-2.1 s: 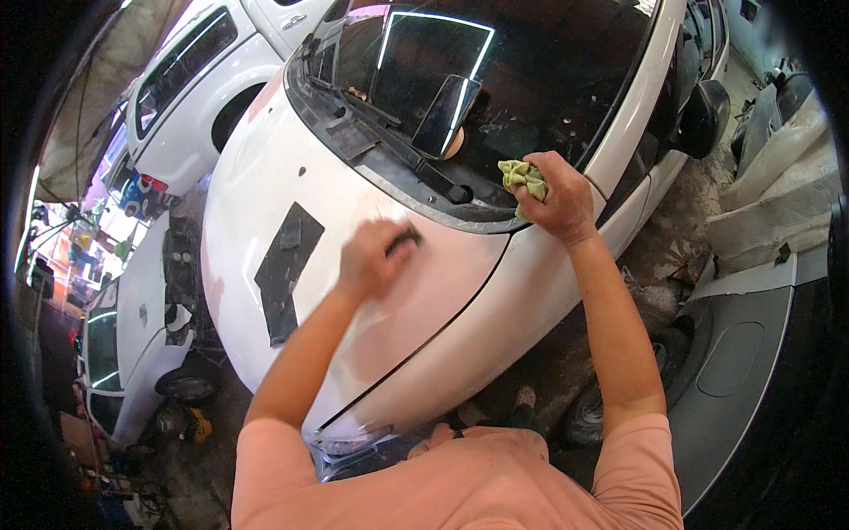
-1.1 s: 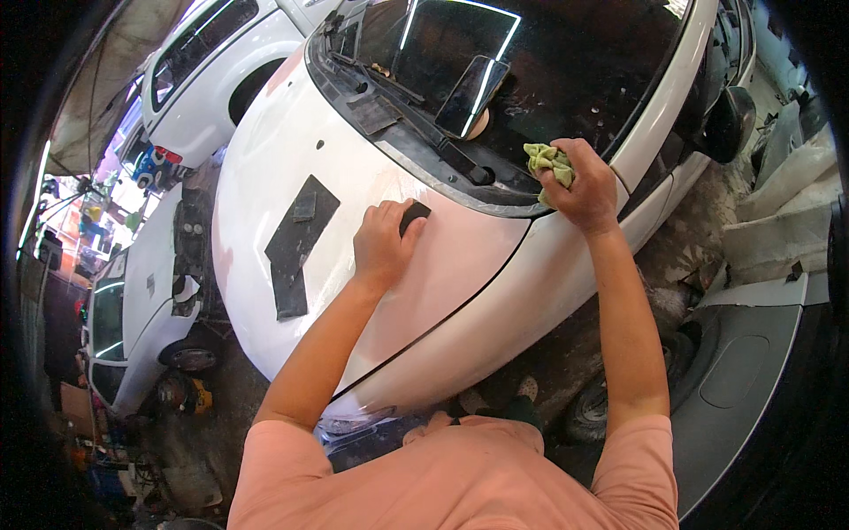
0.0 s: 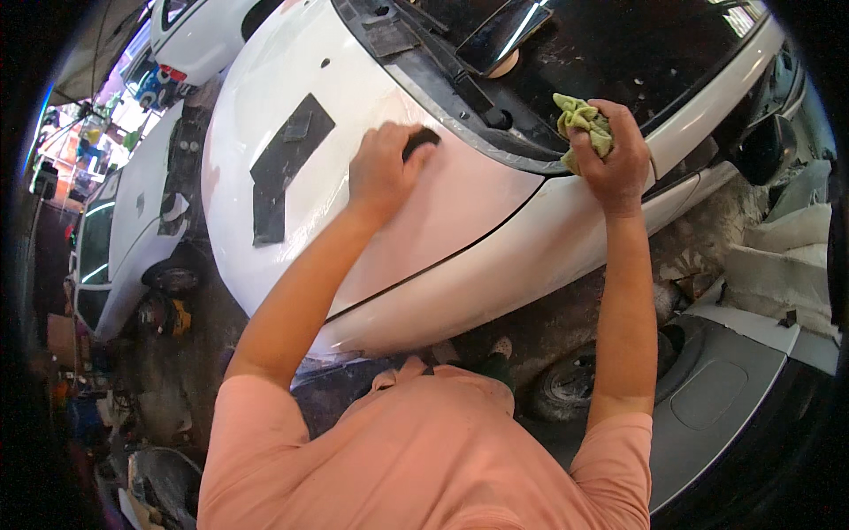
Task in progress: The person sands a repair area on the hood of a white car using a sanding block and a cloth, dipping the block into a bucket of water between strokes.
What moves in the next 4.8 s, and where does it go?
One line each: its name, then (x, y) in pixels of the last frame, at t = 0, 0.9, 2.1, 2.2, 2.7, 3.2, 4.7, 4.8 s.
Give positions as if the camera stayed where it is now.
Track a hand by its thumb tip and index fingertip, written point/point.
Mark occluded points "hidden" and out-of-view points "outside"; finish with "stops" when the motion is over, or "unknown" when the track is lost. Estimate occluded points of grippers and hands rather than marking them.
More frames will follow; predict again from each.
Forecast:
sanding block wrapped in black sandpaper: (419, 140) (417, 129) (469, 159) (459, 165) (334, 376) (377, 399) (319, 420) (321, 419)
green cloth: (584, 127) (582, 129) (579, 133) (574, 124) (352, 102) (484, 205) (310, 320) (373, 285)
left hand: (425, 134)/(412, 120) (426, 123)/(408, 117) (475, 164)/(464, 144) (468, 174)/(454, 150) (330, 373)/(321, 365) (370, 386)/(358, 387) (318, 406)/(313, 406) (319, 410)/(315, 410)
right hand: (573, 125)/(589, 104) (564, 133)/(578, 109) (565, 134)/(576, 108) (554, 113)/(561, 90) (360, 115)/(357, 87) (517, 223)/(486, 199) (332, 294)/(335, 278) (399, 234)/(415, 216)

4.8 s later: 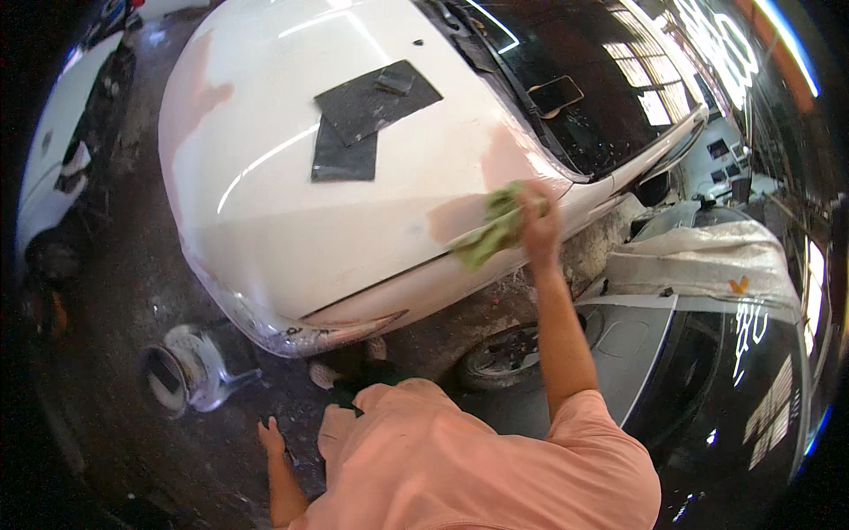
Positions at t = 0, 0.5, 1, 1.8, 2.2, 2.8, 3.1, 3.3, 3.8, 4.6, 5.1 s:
sanding block wrapped in black sandpaper: (272, 428) (300, 445) (287, 427) (280, 430) (279, 418) (297, 436) (312, 437) (316, 432) (306, 416) (314, 356) (341, 316)
green cloth: (495, 227) (490, 180) (363, 236) (380, 244) stops
left hand: (271, 416)/(259, 419) (296, 431)/(286, 435) (286, 415)/(274, 416) (282, 418)/(269, 417) (282, 408)/(272, 407) (300, 425)/(284, 432) (316, 425)/(298, 433) (321, 419)/(305, 427) (309, 403)/(291, 406) (283, 370)/(264, 343) (297, 341)/(287, 329)
right hand: (521, 194)/(525, 187) (480, 182)/(487, 163) (375, 225)/(398, 184) (539, 190)/(562, 176) (510, 183)/(533, 162) (471, 140)/(484, 113) (497, 179)/(506, 144) (503, 194)/(512, 156) (520, 231)/(531, 193) (346, 338)/(327, 341) (366, 335)/(353, 318)

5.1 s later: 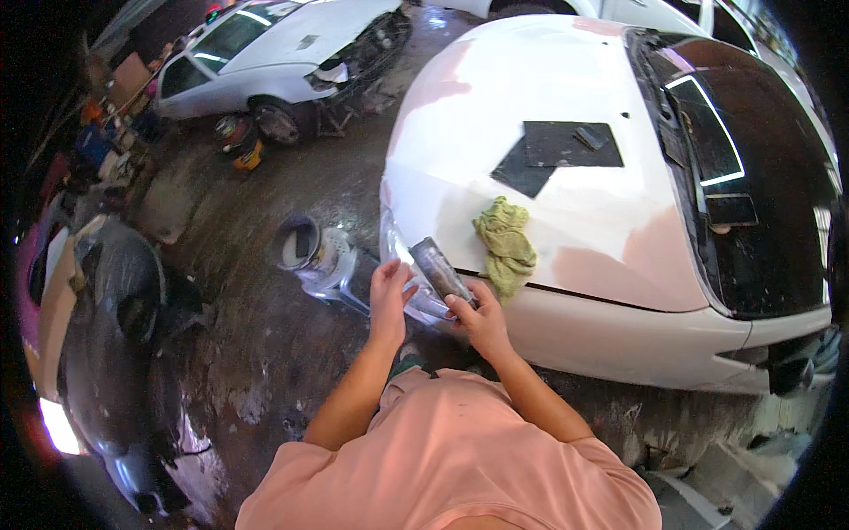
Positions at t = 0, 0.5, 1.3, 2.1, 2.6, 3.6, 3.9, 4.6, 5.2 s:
sanding block wrapped in black sandpaper: (442, 274) (420, 283) (424, 287) (455, 283) (528, 281) (666, 240) (684, 264) (675, 259) (658, 241)
green cloth: (505, 244) (505, 244) (505, 244) (505, 244) (505, 244) (487, 269) (362, 254) hidden hidden
left hand: (399, 267)/(401, 259) (402, 288)/(409, 273) (400, 301)/(416, 279) (447, 302)/(446, 277) (518, 307)/(522, 274) (490, 268)/(478, 247) (336, 254)/(341, 248) (335, 244)/(337, 247) (393, 198)/(408, 205)
right hand: (447, 300)/(450, 285) (447, 327)/(454, 290) (451, 331)/(459, 299) (464, 339)/(469, 311) (518, 316)/(535, 295) (658, 247)/(677, 239) (677, 265)/(693, 260) (663, 261)/(682, 258) (648, 247)/(664, 244)

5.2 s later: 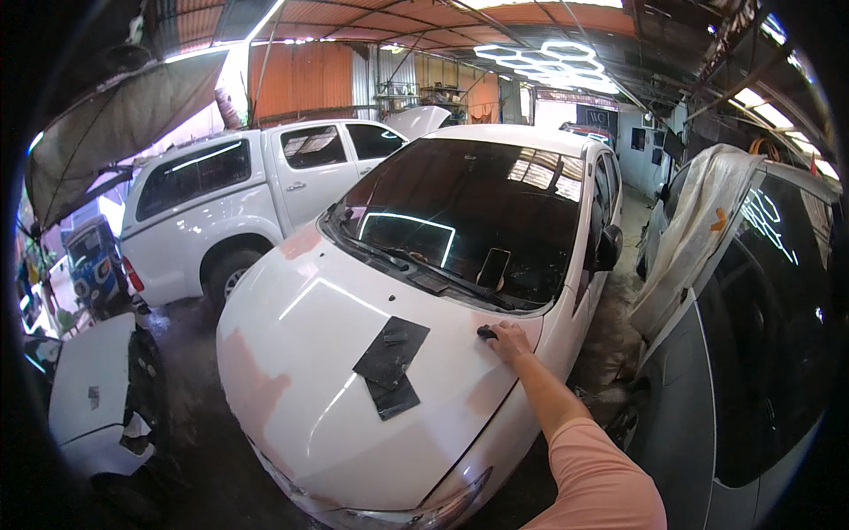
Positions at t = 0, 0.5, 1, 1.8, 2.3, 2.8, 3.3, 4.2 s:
sanding block wrapped in black sandpaper: (487, 333) (482, 332) (482, 339) (506, 327) (504, 322) (511, 322) (505, 334) hidden
green cloth: hidden (412, 477) (470, 339) (479, 341) stops
left hand: (340, 495)/(350, 490) (391, 461)/(409, 457) (474, 346)/(453, 329) outside outside outside outside (488, 529)/outside
right hand: (487, 342)/(490, 329) (484, 343)/(486, 333) (489, 340)/(481, 329) (504, 329)/(497, 319) (502, 317)/(494, 306) (505, 321)/(497, 309) (505, 325)/(499, 313) unknown

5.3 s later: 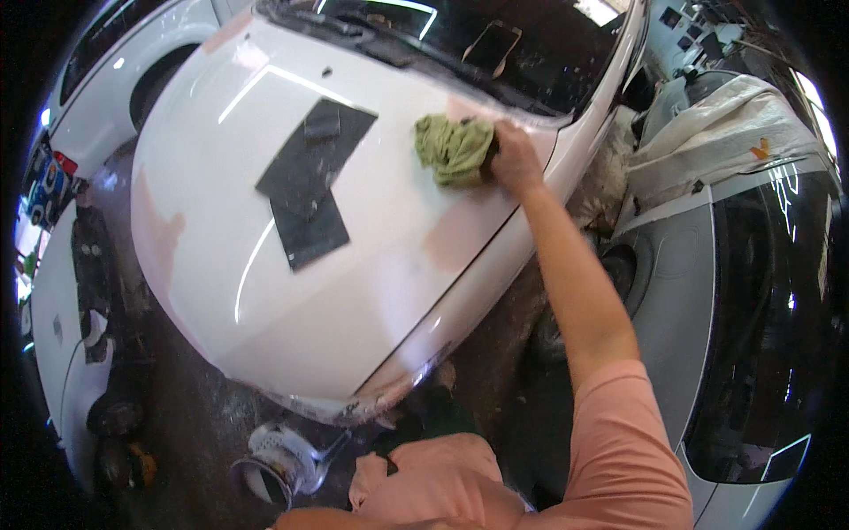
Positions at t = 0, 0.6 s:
sanding block wrapped in black sandpaper: (494, 148) (476, 149)
left hand: outside/(472, 527) (471, 179)/(436, 129)
right hand: (497, 151)/(489, 127) (475, 147)/(468, 131)

